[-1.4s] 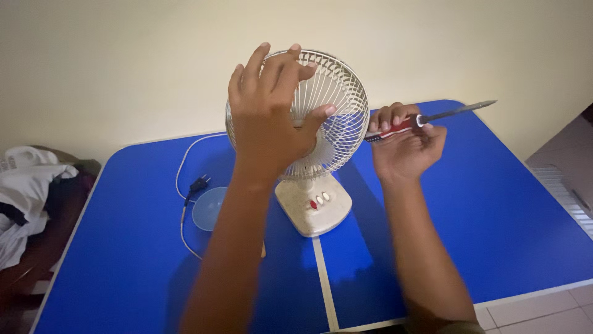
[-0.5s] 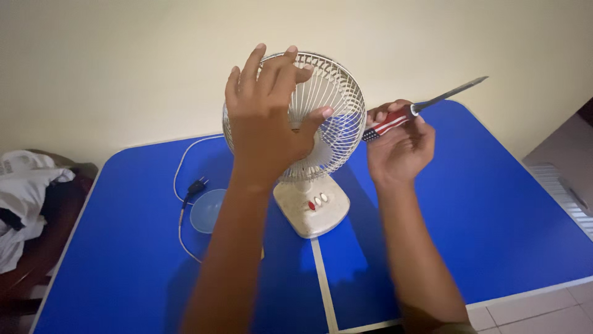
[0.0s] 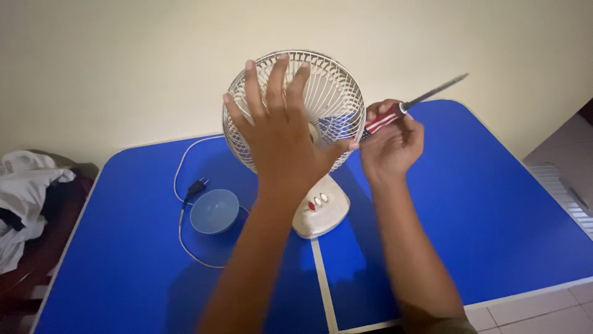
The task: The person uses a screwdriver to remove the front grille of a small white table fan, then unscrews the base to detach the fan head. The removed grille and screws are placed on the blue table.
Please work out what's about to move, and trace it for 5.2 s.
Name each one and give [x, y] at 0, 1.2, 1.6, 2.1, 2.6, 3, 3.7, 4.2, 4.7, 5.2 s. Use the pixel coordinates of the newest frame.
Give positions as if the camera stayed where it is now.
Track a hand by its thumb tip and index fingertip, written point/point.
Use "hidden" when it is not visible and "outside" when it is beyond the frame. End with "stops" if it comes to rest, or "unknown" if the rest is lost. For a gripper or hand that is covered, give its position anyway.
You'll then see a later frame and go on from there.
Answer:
screwdriver with stars-and-stripes handle: [405, 107] [410, 118] [400, 99] [403, 100] [403, 121] [414, 125] [414, 113] [391, 124] [382, 133] [392, 106]
left hand: [364, 135]/[302, 66] [356, 138]/[301, 72] [364, 151]/[318, 78] [352, 137]/[314, 84] [350, 136]/[312, 83] [347, 137]/[310, 84] [345, 142]/[309, 85] [344, 147]/[307, 86] [344, 146]/[304, 82] [343, 148]/[307, 87]
right hand: [412, 116]/[389, 111] [421, 118]/[390, 125] [368, 105]/[365, 97] [365, 107]/[366, 102] [404, 133]/[405, 116] [417, 136]/[418, 117] [409, 113]/[422, 114] [391, 120]/[391, 133] [385, 124]/[378, 146] [382, 102]/[390, 102]

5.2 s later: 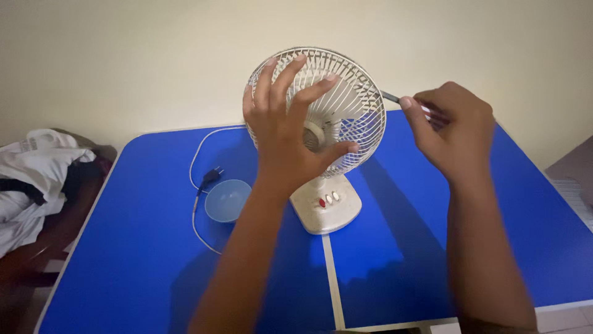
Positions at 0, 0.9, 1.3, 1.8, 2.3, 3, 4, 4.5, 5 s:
screwdriver with stars-and-stripes handle: [416, 107] [412, 114] [425, 132] [428, 168] [423, 174] [430, 162] [433, 156] [435, 152] [434, 150]
left hand: [364, 147]/[332, 82] [366, 150]/[334, 85] [364, 148]/[331, 86] [363, 144]/[329, 83] [374, 138]/[338, 78] stops
right hand: [406, 102]/[414, 102] [392, 99]/[393, 106] [419, 125]/[424, 129] [423, 166]/[433, 167] [421, 176]/[428, 165] [424, 166]/[436, 154] [429, 158]/[439, 151] stops

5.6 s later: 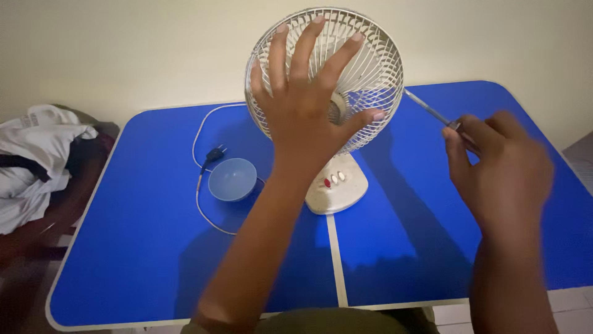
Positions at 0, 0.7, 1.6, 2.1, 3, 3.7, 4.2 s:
screwdriver with stars-and-stripes handle: [451, 125] [444, 138] [434, 140] [398, 144] [374, 189] [391, 217] [451, 211]
white wire front fan grille: [325, 84] [323, 82] [320, 84] [331, 98] [303, 158] [320, 204] [402, 182]
left hand: [389, 110]/[355, 43] [386, 112]/[352, 45] [372, 115]/[337, 45] [379, 128]/[346, 61] [279, 156]/[254, 116] [268, 199]/[263, 189] [305, 193]/[300, 171]
right hand: [448, 131]/[458, 127] [438, 142]/[450, 138] [431, 143]/[434, 137] [388, 145]/[389, 139] [364, 196]/[364, 187] [379, 228]/[381, 211] [441, 216]/[448, 201]

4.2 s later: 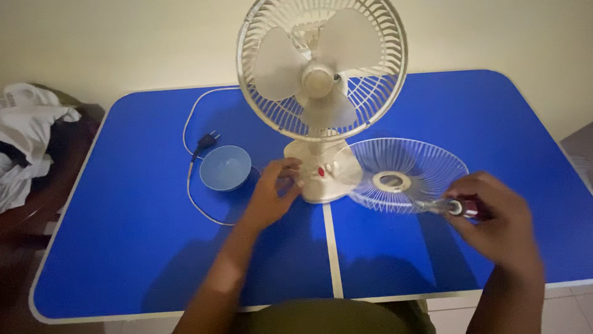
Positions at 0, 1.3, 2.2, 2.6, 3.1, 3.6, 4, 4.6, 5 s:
screwdriver with stars-and-stripes handle: [452, 206] [397, 153] [395, 130] [385, 148] [380, 147] [381, 142] stops
white wire front fan grille: [404, 175] [388, 134] stops
small white table fan: [321, 103] [319, 103] [318, 112] [318, 115] [320, 119] [321, 121] stops
left hand: [302, 185]/[297, 162] [319, 149]/[312, 133] [321, 153]/[314, 143] [321, 156]/[313, 142] [321, 158]/[312, 139] [326, 161]/[315, 149] [324, 162]/[312, 143] [323, 161]/[315, 148] [322, 161]/[316, 150]
right hand: [442, 210]/[450, 195] [387, 160]/[400, 156] [384, 139]/[387, 120] [375, 154]/[379, 136] [372, 156]/[378, 137] [396, 170]/[401, 147] [399, 160]/[400, 143] [394, 156]/[395, 137] [393, 158]/[393, 138]

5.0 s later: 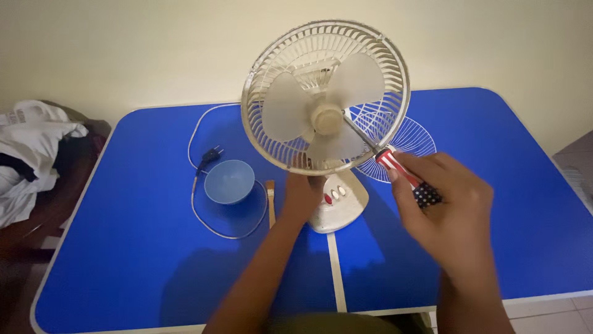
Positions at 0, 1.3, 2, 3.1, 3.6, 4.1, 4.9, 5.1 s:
screwdriver with stars-and-stripes handle: [382, 153] [382, 140] [383, 143] [376, 141] [348, 126] [351, 133] [359, 146] [344, 168]
small white table fan: [327, 137] [328, 135] [329, 136] [327, 134] [305, 127] [302, 124] stops
left hand: [324, 172]/[318, 161] [324, 174]/[316, 159] [326, 171]/[317, 159] [324, 170]/[317, 151] [308, 165]/[302, 151] [306, 159]/[304, 152] [303, 168]/[295, 153] [319, 180]/[313, 170]
right hand: [395, 170]/[395, 151] [393, 151]/[391, 133] [394, 159]/[392, 138] [383, 160]/[378, 141] [347, 138]/[350, 125] [349, 147]/[353, 134] [356, 153]/[355, 144] [343, 165]/[341, 166]

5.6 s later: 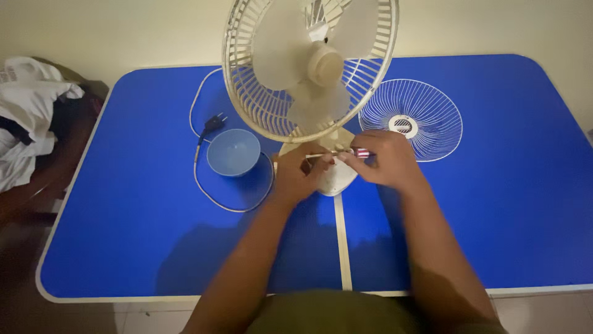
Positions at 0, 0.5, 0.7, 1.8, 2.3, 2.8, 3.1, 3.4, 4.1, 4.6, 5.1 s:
screwdriver with stars-and-stripes handle: [348, 152] [345, 154] [344, 153] [345, 157] [339, 158] [338, 157] [339, 158] [339, 157] [346, 155] [352, 147] [362, 147]
left hand: [330, 157]/[328, 155] [325, 154]/[322, 148] [325, 157]/[324, 151] [331, 168]/[339, 154] [330, 164]/[331, 157] [328, 162]/[331, 154] [327, 167]/[333, 153] [329, 166]/[335, 152] [325, 157]/[318, 149] [340, 170]/[346, 157] [328, 159]/[318, 157]
right hand: [340, 157]/[357, 155] [331, 158]/[354, 158] [340, 160]/[352, 156] [341, 166]/[352, 159] [344, 171]/[344, 161] [343, 167]/[339, 156] [344, 169]/[341, 160] [346, 170]/[341, 156] [353, 167]/[350, 153] [357, 160]/[355, 145] [366, 157]/[367, 145]

